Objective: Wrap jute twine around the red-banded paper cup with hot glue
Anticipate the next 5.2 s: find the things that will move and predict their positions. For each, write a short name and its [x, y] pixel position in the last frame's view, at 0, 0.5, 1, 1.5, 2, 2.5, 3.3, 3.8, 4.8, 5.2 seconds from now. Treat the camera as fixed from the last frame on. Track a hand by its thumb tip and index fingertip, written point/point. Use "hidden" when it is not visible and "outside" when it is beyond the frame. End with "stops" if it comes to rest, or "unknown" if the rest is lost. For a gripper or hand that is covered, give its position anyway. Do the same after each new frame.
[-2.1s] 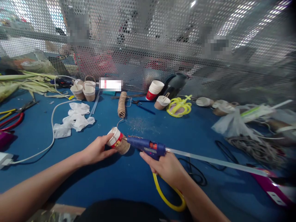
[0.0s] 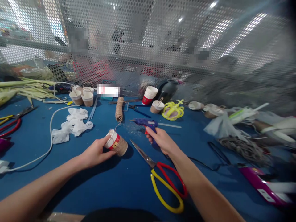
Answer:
red-banded paper cup partly wrapped in twine: [117, 143] [117, 145] [117, 146] [119, 149] [119, 151] [120, 151] [121, 151] [118, 145] stops
blue hot glue gun: [147, 125] [139, 126] [143, 128] stops
strand of jute twine: [117, 126] [117, 126] [118, 130] [126, 138] [127, 139] [127, 139] [125, 137] [117, 127] stops
left hand: [116, 152]/[116, 146] [116, 153]/[117, 147] [115, 155]/[118, 144] [118, 157]/[120, 147] [118, 159]/[120, 149] [118, 160]/[122, 150] [118, 161]/[122, 146] [115, 148]/[119, 139] [115, 149]/[118, 145] [115, 148]/[119, 144]
right hand: [146, 127]/[147, 134] [134, 126]/[137, 130] [118, 132]/[120, 134] [127, 136]/[130, 139] [127, 137]/[130, 140] [127, 136]/[130, 140] [124, 137]/[125, 140] [123, 151]/[120, 135] [121, 152]/[119, 137] [121, 152]/[119, 139]

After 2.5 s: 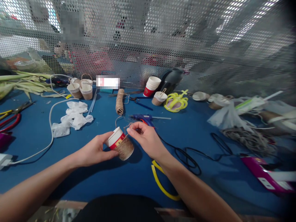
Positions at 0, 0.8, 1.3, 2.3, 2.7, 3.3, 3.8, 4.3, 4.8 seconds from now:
red-banded paper cup partly wrapped in twine: [121, 144] [122, 143] [119, 137] [118, 137] [119, 137] [119, 135] [120, 139] [119, 142] [118, 143]
strand of jute twine: [128, 131] [126, 130] [117, 119] stops
left hand: [119, 152]/[123, 142] [119, 153]/[123, 139] [116, 141]/[119, 131] [116, 141]/[119, 137] [115, 141]/[120, 137] [117, 143]/[121, 138] [124, 140]/[123, 139] [124, 145]/[125, 142] [119, 135]/[121, 142]
right hand: [128, 129]/[131, 132] [125, 130]/[126, 133] [123, 143]/[121, 128] [122, 145]/[120, 129] [122, 144]/[119, 131] [122, 146]/[122, 128] [120, 155]/[121, 128] [150, 122]/[151, 122] [149, 124]/[150, 122]

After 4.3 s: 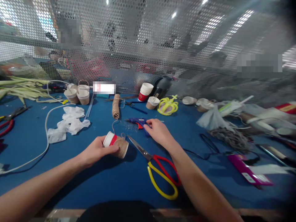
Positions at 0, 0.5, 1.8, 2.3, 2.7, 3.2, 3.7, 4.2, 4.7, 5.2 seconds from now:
red-banded paper cup partly wrapped in twine: [116, 145] [115, 146] [117, 147] [116, 141] stops
blue hot glue gun: [141, 123] [140, 122] [143, 122] [139, 122] [146, 125] [140, 139] [139, 142] [139, 142] [140, 140] [141, 140]
strand of jute twine: [114, 126] [114, 126] [113, 121] [102, 129] stops
left hand: [121, 147]/[121, 145] [115, 138]/[117, 145] [119, 156]/[119, 150] [118, 150]/[117, 144] [119, 151]/[120, 146] [119, 146]/[119, 140] stops
right hand: [145, 125]/[145, 125] [144, 127]/[144, 125] [117, 119]/[115, 120] [144, 129]/[143, 126] [141, 133]/[140, 134] [136, 146]/[136, 148] [135, 147]/[137, 149] [136, 148]/[138, 150] [137, 146]/[136, 146] [137, 147]/[135, 147]

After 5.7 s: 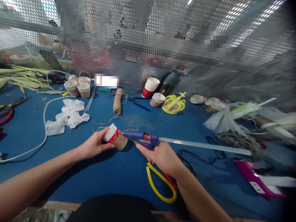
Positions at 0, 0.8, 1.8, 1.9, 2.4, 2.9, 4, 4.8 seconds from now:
blue hot glue gun: [143, 139] [144, 136] [139, 145] [141, 142] [144, 136] [144, 135] [144, 138] [143, 139]
right hand: [138, 145]/[141, 152] [138, 142]/[145, 153] [136, 148]/[134, 149] [137, 148]/[134, 148] [138, 142]/[146, 154] [139, 141]/[145, 152] [138, 144]/[143, 152] [137, 147]/[138, 150]

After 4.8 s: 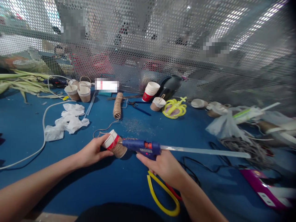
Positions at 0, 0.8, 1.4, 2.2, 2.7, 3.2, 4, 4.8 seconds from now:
blue hot glue gun: [143, 147] [143, 140] [148, 122] [143, 127] stops
strand of jute twine: [101, 130] [101, 130] [101, 130] [114, 129] [123, 134] stops
left hand: [115, 153]/[118, 142] [114, 153]/[116, 142] [114, 151]/[115, 140] [115, 153]/[116, 143] [116, 157]/[117, 144] stops
right hand: [137, 155]/[138, 157] [137, 147]/[143, 158] [146, 123]/[148, 129] [116, 134]/[118, 136] [122, 132]/[125, 135] [122, 132]/[125, 136] [123, 132]/[125, 137] [122, 135]/[125, 138]

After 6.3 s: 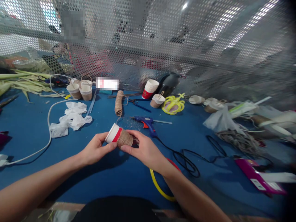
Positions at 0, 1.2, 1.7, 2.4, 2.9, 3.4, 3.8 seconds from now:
red-banded paper cup partly wrapped in twine: [120, 137] [123, 150] [129, 154] [119, 138] stops
blue hot glue gun: [146, 122] [146, 122] [146, 122] [147, 118] [146, 134] [145, 141] [143, 142]
strand of jute twine: [118, 120] [118, 130] [105, 137] [104, 131] stops
left hand: [118, 143]/[119, 143] [125, 159]/[122, 158] [127, 165]/[129, 166] [121, 144]/[121, 145] [120, 142]/[120, 142] [121, 141]/[121, 138] [121, 141]/[120, 139]
right hand: [121, 147]/[123, 131] [130, 124]/[116, 125] [105, 132]/[112, 135] [151, 125]/[150, 120] [141, 141]/[139, 140] [139, 145]/[140, 145] [140, 147]/[141, 148]

